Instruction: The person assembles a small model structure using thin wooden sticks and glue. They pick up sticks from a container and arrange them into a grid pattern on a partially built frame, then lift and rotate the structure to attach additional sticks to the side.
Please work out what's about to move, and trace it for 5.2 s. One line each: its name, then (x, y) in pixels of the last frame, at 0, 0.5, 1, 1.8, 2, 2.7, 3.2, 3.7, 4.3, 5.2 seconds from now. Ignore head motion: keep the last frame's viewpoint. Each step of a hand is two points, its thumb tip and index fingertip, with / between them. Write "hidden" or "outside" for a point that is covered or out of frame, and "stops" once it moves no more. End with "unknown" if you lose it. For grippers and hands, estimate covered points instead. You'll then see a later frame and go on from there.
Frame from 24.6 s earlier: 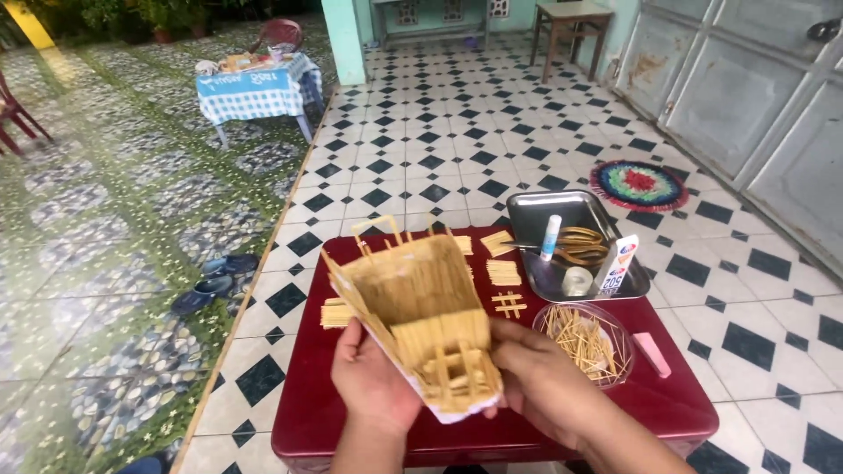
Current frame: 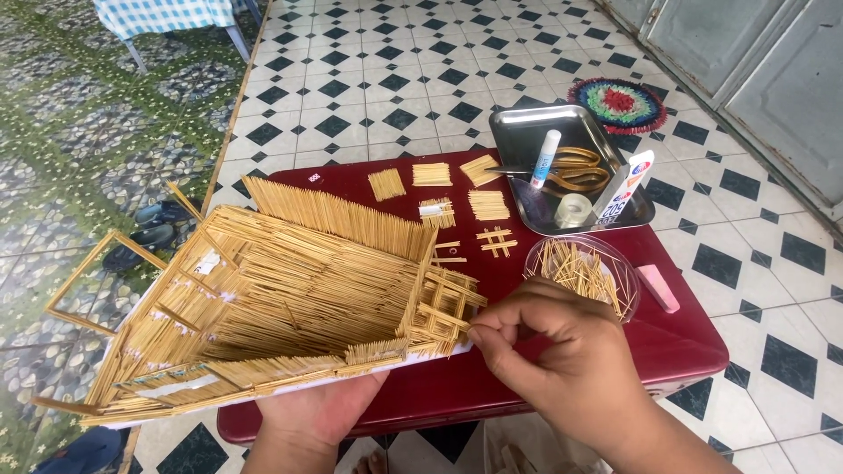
wooden stick model structure: (283, 309) (295, 297) (305, 288) (317, 343) (322, 346) stops
short wooden stick: hidden (495, 332) (495, 332) (495, 332) (495, 332) (495, 332) (495, 332) (499, 325) (463, 297) (442, 291)
right hand: (472, 333)/(477, 331) (500, 309)/(481, 277) (489, 312)/(476, 300) (463, 363)/(441, 322) (466, 354)/(448, 315) (490, 328)/(474, 286) (505, 326)/(505, 318) (504, 337)/(504, 333) (480, 313)/(476, 300) (464, 298)/(459, 287)

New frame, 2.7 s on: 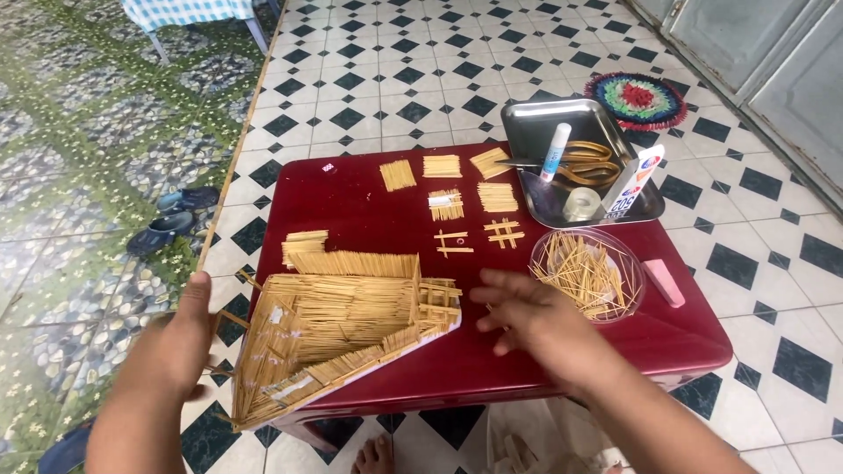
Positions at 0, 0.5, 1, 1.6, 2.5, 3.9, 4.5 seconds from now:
short wooden stick: (498, 319) (498, 319) (502, 313) (468, 284) (447, 276) (405, 267) (410, 268)
left hand: (195, 263)/(209, 327) (394, 280)/(390, 278) (417, 458)/(415, 457) (393, 449)/(380, 437) (515, 353)/(523, 344) (387, 277)/(391, 271) (393, 278)/(397, 272)
right hand: (493, 315)/(480, 275) (508, 313)/(510, 306) (507, 325)/(507, 322) (484, 300)/(481, 287) (469, 285)/(464, 275) (472, 297)/(455, 277) (478, 307)/(455, 284)

